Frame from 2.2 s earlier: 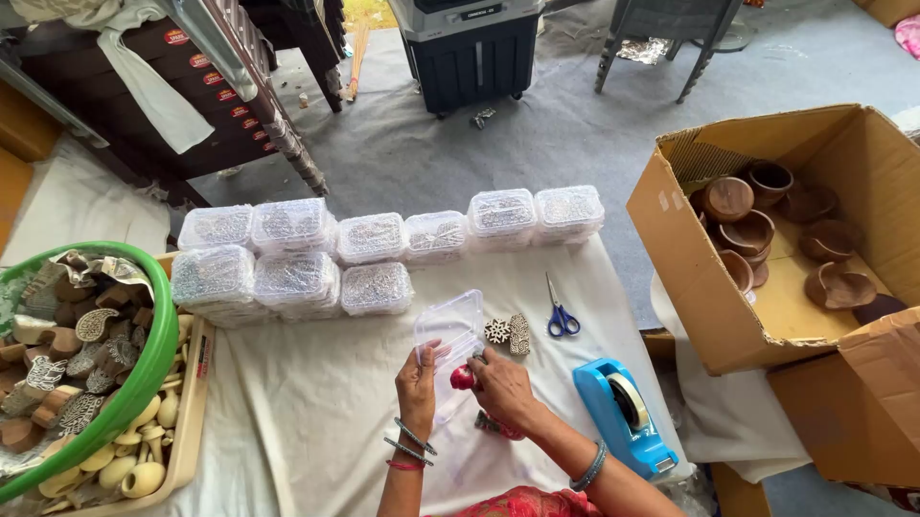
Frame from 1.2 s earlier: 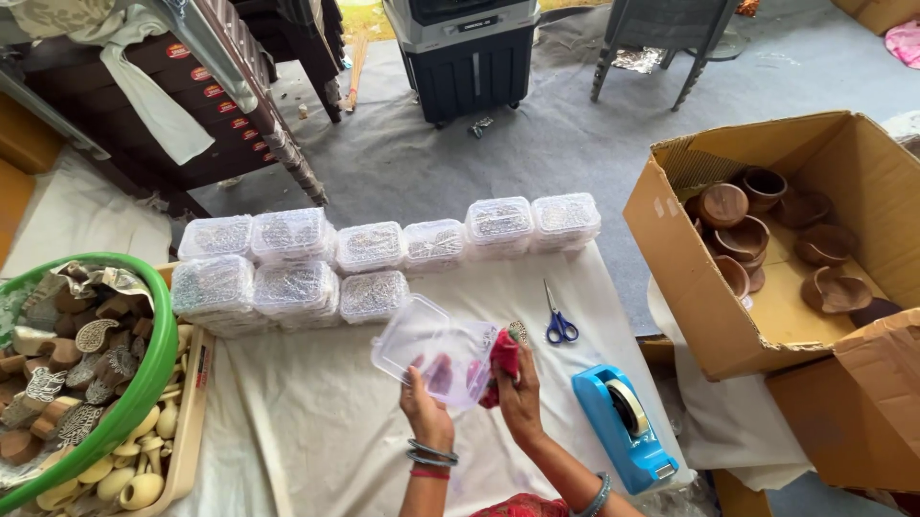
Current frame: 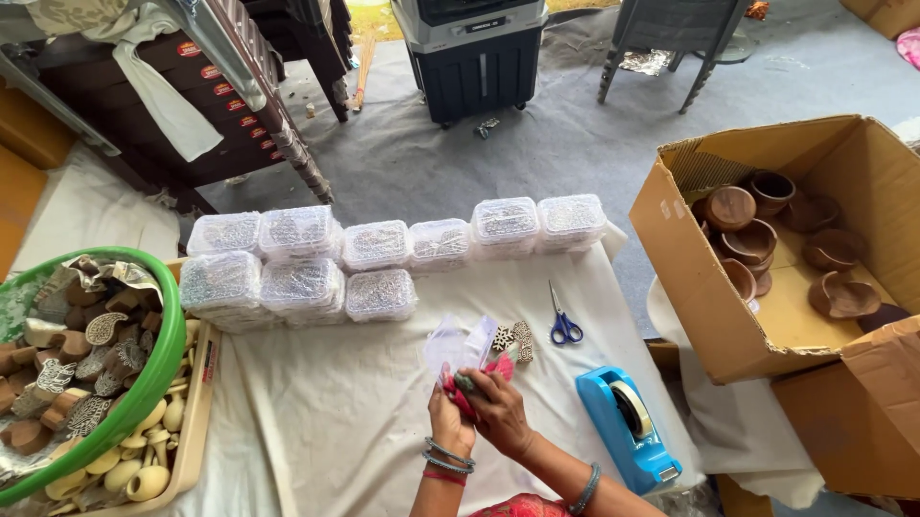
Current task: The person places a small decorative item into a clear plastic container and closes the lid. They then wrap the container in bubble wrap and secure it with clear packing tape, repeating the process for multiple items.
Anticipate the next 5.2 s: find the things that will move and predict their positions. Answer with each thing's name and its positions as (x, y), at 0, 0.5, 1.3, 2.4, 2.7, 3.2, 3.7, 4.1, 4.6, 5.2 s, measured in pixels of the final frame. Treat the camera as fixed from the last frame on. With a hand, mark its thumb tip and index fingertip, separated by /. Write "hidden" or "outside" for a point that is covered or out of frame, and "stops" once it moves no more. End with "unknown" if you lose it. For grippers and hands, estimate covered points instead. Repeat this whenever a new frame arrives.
clear plastic container with hinged lid: (460, 352) (436, 354) (423, 372) (430, 389) (429, 375) (429, 380) (427, 368) (438, 390) (433, 388) (433, 374)
red patterned cloth: (474, 385) (496, 372) (515, 388) (430, 350) (422, 374) (471, 352) (421, 370) (446, 345) (442, 344) (428, 373)
left hand: (442, 373)/(450, 359) (433, 375)/(444, 366) (390, 365)/(405, 367) (413, 370)/(431, 364) (407, 368)/(420, 356) (409, 363)/(422, 362) (402, 364)/(419, 359) (415, 367)/(436, 366) (411, 365)/(433, 362) (406, 364)/(423, 355)
right hand: (461, 397)/(459, 381) (492, 384)/(492, 355) (520, 351)/(512, 354) (429, 357)/(422, 340) (430, 393)/(414, 381) (468, 361)/(458, 348) (419, 391)/(413, 384) (435, 359)/(438, 341) (438, 356)/(439, 340) (427, 393)/(407, 381)

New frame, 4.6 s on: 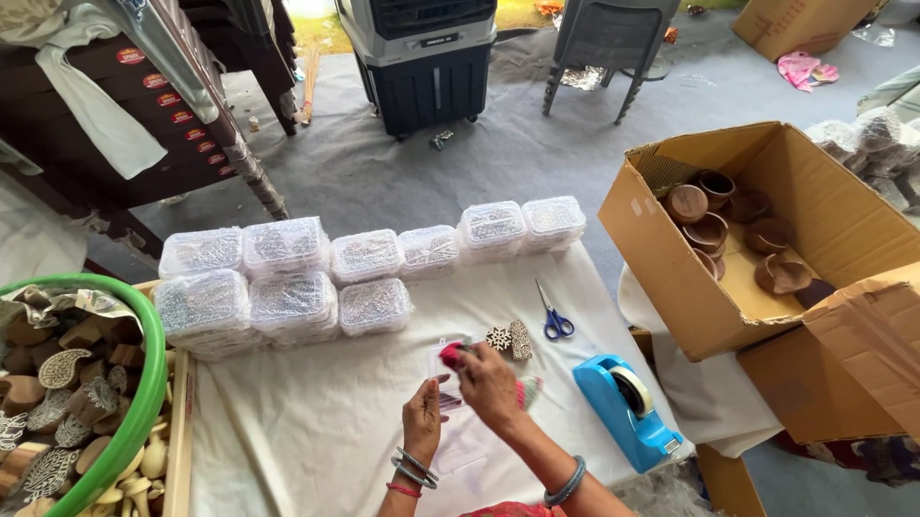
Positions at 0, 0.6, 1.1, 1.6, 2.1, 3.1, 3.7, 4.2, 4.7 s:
clear plastic container with hinged lid: (457, 402) (455, 387) (454, 398) (450, 378) (426, 364) (472, 374) (445, 364) (440, 364) (447, 362)
red patterned cloth: (457, 356) (450, 387) (462, 356) (462, 376) (505, 381) (491, 439) (564, 415) (559, 411) (559, 411)
left hand: (434, 381)/(450, 375) (430, 380)/(440, 370) (433, 377)/(449, 374) (429, 376)/(435, 368) (375, 356)/(404, 349) (425, 350)/(440, 342) (406, 346)/(420, 345) (405, 345)/(421, 345) (441, 391)/(412, 367)
right hand: (460, 368)/(459, 352) (458, 407)/(438, 397) (467, 367)/(461, 349) (462, 388)/(466, 385) (510, 352)/(509, 344) (470, 420)/(469, 418) (551, 393)/(552, 375) (483, 388)/(485, 391) (482, 380)/(479, 385)

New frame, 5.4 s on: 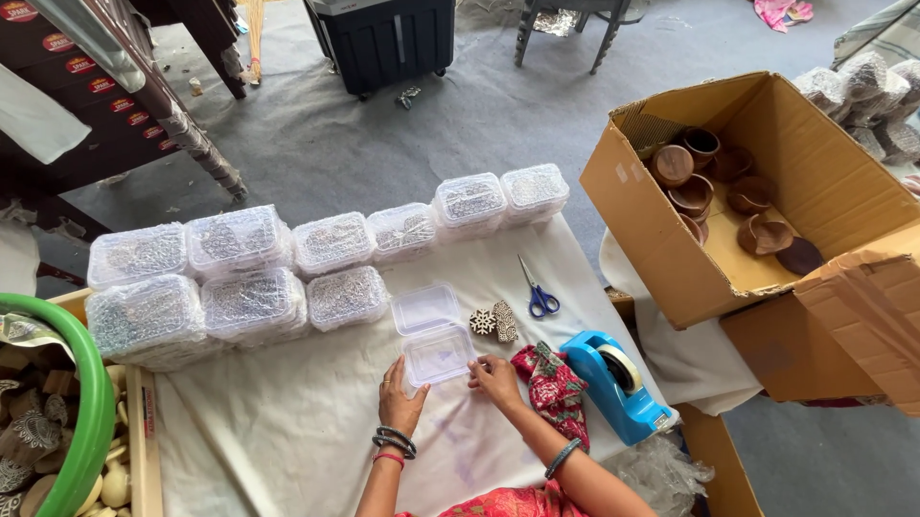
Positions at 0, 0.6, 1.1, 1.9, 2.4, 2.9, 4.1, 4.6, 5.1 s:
snowflake wooden stamp block: (482, 322) (482, 322) (482, 324) (454, 337) (424, 361) (428, 350) stops
leaf-shaped wooden stamp block: (505, 320) (505, 320) (505, 320) (505, 320) (505, 320) (502, 323) (458, 340) stops
right hand: (470, 361)/(473, 363) (506, 338)/(507, 326) (483, 341)/(481, 301) (457, 354)/(456, 309) (430, 376)/(420, 338) (495, 336)/(510, 309) (460, 358)/(464, 330) (457, 361)/(464, 336) (458, 362)/(466, 343)

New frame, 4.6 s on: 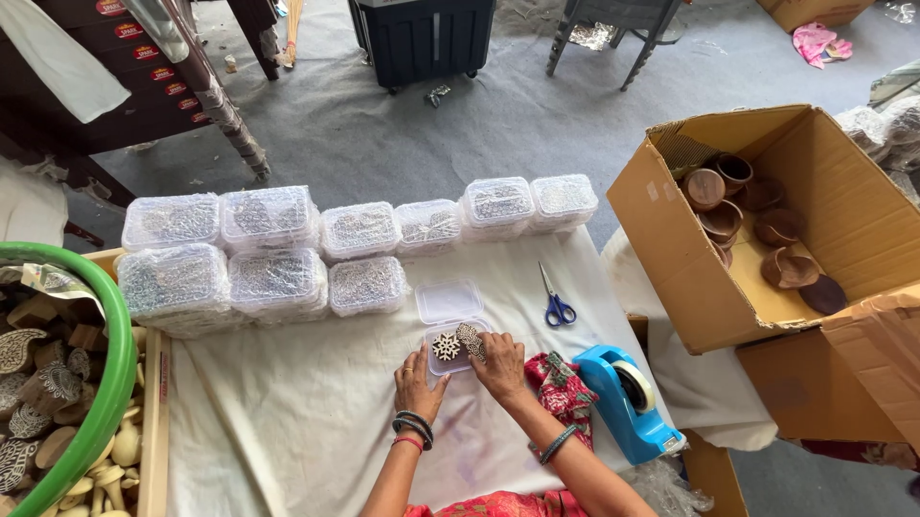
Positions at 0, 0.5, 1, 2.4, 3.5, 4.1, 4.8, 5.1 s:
right hand: (470, 359)/(478, 335) (471, 360)/(480, 342) (482, 320)/(491, 306) (499, 291)/(493, 291) (493, 328)/(495, 317) (492, 333)/(492, 326) stops

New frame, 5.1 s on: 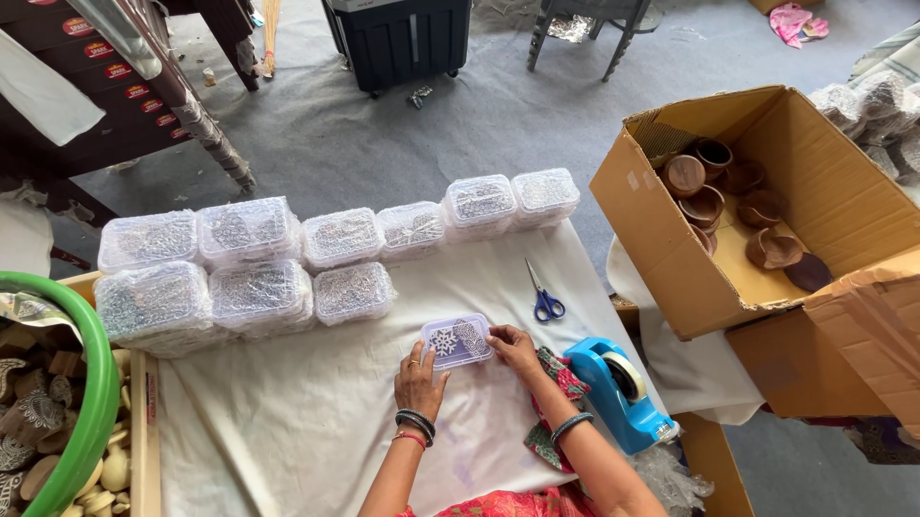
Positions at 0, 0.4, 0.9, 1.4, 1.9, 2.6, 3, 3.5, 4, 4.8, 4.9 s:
red patterned cloth: (555, 404) (555, 404) (555, 404) (555, 404) (555, 404) (555, 404) (555, 404) (549, 392) (460, 342) (510, 353) (526, 354)
right hand: (487, 335)/(488, 331) (487, 336)/(487, 332) (487, 337)/(488, 333) (488, 337)/(488, 333) (488, 337)/(489, 333) (488, 337)/(488, 334) (488, 339)/(489, 336) (541, 400)/(543, 368) (476, 361)/(462, 346) (522, 367)/(510, 348) (539, 370)/(528, 347)

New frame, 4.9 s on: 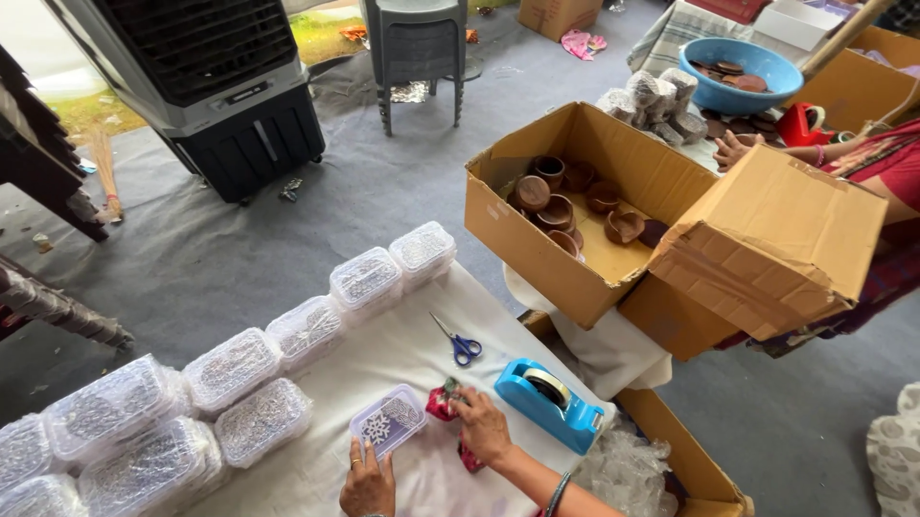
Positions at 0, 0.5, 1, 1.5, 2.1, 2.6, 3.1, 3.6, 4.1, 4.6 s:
red patterned cloth: (451, 411) (463, 413) (463, 427) stops
left hand: (392, 456)/(369, 442) (390, 461)/(366, 449) (385, 511)/(382, 501) outside/(376, 510) outside outside outside outside outside outside
right hand: (468, 422)/(451, 403) (466, 473)/(453, 438) (504, 467)/(495, 441) (517, 447)/(512, 438) (448, 463)/(439, 415) (453, 441)/(444, 410) (446, 425)/(437, 395) (446, 419)/(437, 389) (450, 423)/(439, 393) (392, 501)/(377, 483)

